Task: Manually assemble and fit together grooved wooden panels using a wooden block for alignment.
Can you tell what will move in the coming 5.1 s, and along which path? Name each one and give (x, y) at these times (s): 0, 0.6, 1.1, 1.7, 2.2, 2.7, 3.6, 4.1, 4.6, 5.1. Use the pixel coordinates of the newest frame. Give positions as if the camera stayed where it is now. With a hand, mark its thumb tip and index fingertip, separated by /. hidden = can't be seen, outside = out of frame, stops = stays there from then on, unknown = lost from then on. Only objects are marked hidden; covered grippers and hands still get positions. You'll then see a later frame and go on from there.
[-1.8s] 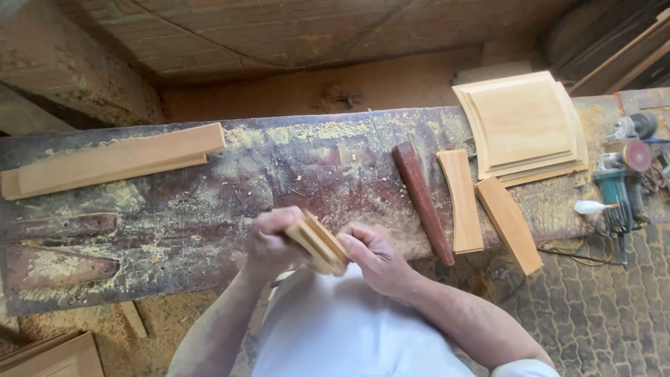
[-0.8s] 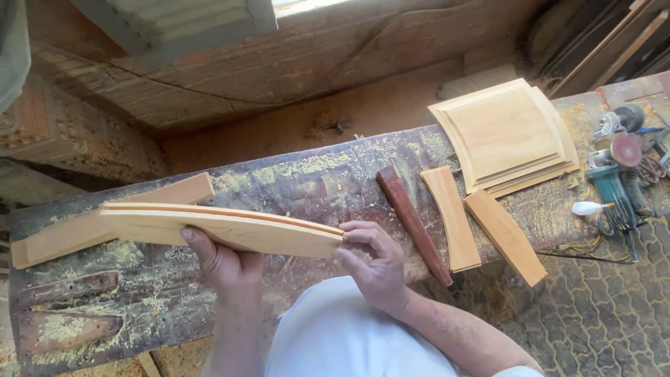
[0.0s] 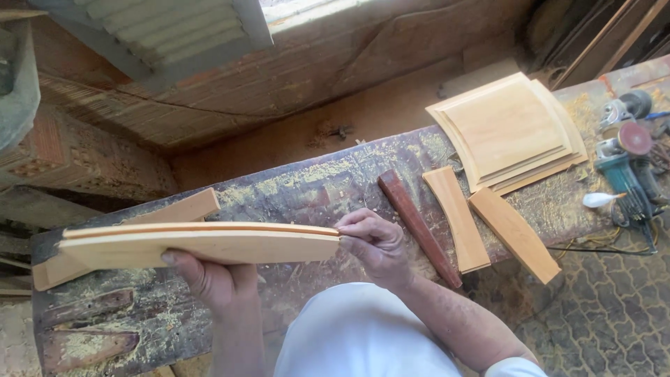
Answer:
arched grooved wooden rail: (204, 244) (287, 207) (346, 227) (435, 145) stops
concave grooved wooden rail: (459, 219) (459, 219) (441, 208) (390, 189) (408, 173) (408, 173) (341, 150) (351, 152) (352, 161) (361, 159)
left hand: (168, 268)/(192, 231) (183, 244)/(187, 213) (309, 232)/(308, 233) (393, 206)/(367, 174) (387, 219)/(368, 193) (381, 210)/(365, 187) (325, 150)/(307, 148) (311, 147)/(302, 155) (308, 150)/(307, 161) (313, 146)/(308, 158)
right hand: (345, 244)/(342, 238) (333, 242)/(332, 242) (422, 255)/(449, 231) (384, 250)/(376, 217) (406, 194)/(395, 189) (418, 188)/(407, 192) (431, 198)/(433, 199) (396, 235)/(393, 222) (394, 223)/(393, 216) (400, 225)/(405, 207)

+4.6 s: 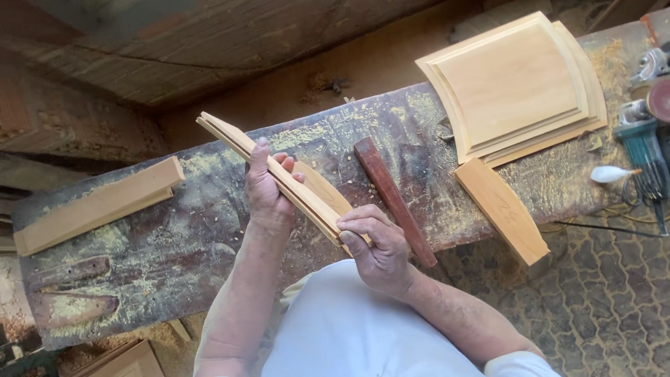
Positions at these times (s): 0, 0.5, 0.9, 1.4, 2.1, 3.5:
concave grooved wooden rail: (277, 180) (288, 176) (264, 184) (247, 193) (314, 182) (366, 177)
dark red wooden block: (394, 201) (394, 201) (394, 201) (394, 201) (382, 183) (401, 203)
raised wooden panel with curved edges: (505, 85) (505, 85) (505, 85) (505, 85) (505, 85) (567, 60)
left hand: (260, 142)/(267, 149) (265, 138)/(268, 146) (251, 154)/(239, 160) (245, 168)/(213, 168) (316, 167)/(281, 169) (449, 68)/(426, 45)
right hand: (340, 236)/(341, 227) (349, 237)/(356, 216) (360, 218)/(369, 216) (349, 232)/(348, 227) (383, 223)/(398, 195) (444, 178)/(472, 168)

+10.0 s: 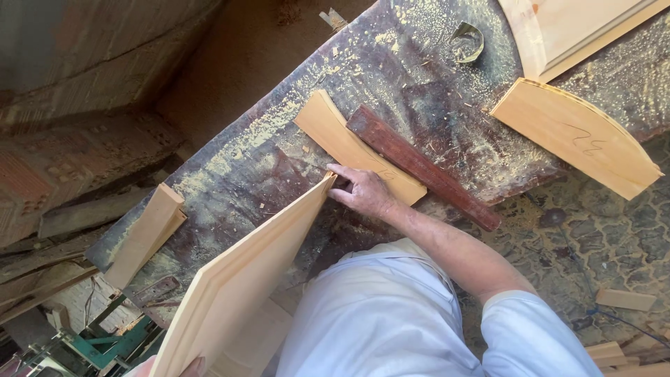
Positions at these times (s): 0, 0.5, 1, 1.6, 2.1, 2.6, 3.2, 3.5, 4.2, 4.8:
dark red wooden block: (422, 168) (422, 168) (422, 168) (422, 168) (422, 168) (422, 168) (422, 168) (422, 168) (422, 168) (401, 124)
raised wooden panel with curved edges: (246, 281) (255, 278) (252, 276) (227, 237) (219, 295) (275, 193) (251, 221) (253, 233) (241, 244) (253, 256)
right hand: (330, 194)/(330, 164) (327, 192)/(328, 164) (324, 185)/(325, 158) (267, 219)/(270, 169) (169, 216)/(185, 181) (231, 199)/(231, 176) (242, 174)/(241, 153) (238, 200)/(241, 166) (228, 209)/(221, 174) (424, 158)/(447, 125)

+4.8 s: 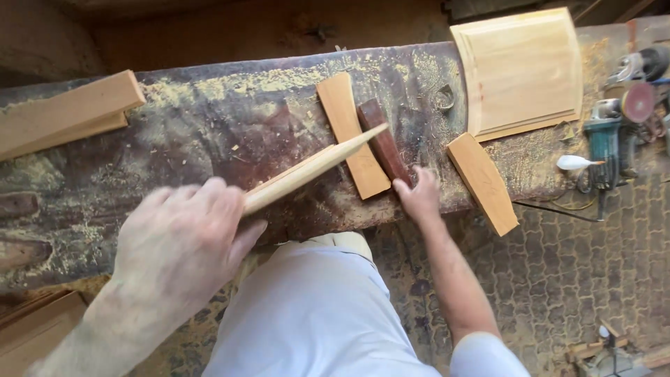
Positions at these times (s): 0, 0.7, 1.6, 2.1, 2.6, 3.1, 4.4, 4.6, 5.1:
arched grooved wooden rail: (293, 169) (293, 169) (293, 169) (302, 198) (302, 193) (292, 177) (302, 173) (311, 174) (312, 182)
dark red wooden block: (387, 152) (380, 97) (126, 238) (99, 271) (224, 317) (284, 274) (269, 259) (266, 255) (261, 252)
raised wooden panel with curved edges: (309, 171) (284, 195) (324, 189) (315, 208) (357, 220) (353, 144) (343, 64) (363, 63) (380, 99)
left hand: (254, 234)/(228, 211) (208, 251)/(197, 212) (86, 271)/(155, 193) (71, 272)/(126, 235) (218, 299)/(210, 288) (274, 260)/(267, 248) (262, 240)/(263, 231) (262, 238)/(264, 228) (257, 236)/(259, 228)
right hand: (395, 183)/(416, 167) (410, 160)/(410, 127) (377, 170)/(359, 99) (355, 177)/(353, 164) (366, 170)/(352, 164) (347, 139)/(341, 137) (361, 153)/(359, 143) (383, 165)/(374, 166) (376, 166)/(370, 160)

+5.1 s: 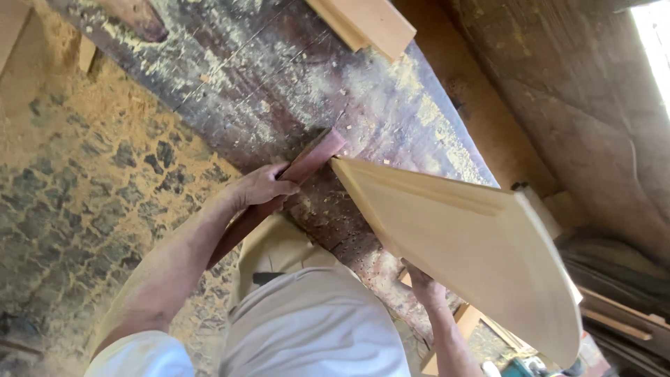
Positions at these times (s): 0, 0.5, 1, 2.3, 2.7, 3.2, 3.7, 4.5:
arched grooved wooden rail: (366, 209) (356, 205) hidden hidden hidden hidden hidden (395, 223)
dark red wooden block: (274, 197) (282, 179) (280, 183) (273, 185) (258, 175) (257, 158) (270, 168) (299, 113)
raised wooden panel with curved edges: (471, 246) (430, 289) (419, 291) (427, 277) (421, 276) (413, 286) (409, 287) (351, 221)
left hand: (296, 191)/(296, 179) (293, 188)/(290, 162) (286, 190)/(285, 162) (276, 190)/(278, 162) (272, 182)/(268, 149) (274, 169)/(275, 143) (277, 179)/(283, 143) (354, 135)/(356, 98)
right hand: (406, 261)/(408, 253) (411, 286)/(408, 274) (411, 290)/(406, 274) (400, 271)/(404, 265) (397, 276)/(404, 266) (393, 277)/(399, 268) (392, 276)/(397, 270) (377, 265)/(386, 254)

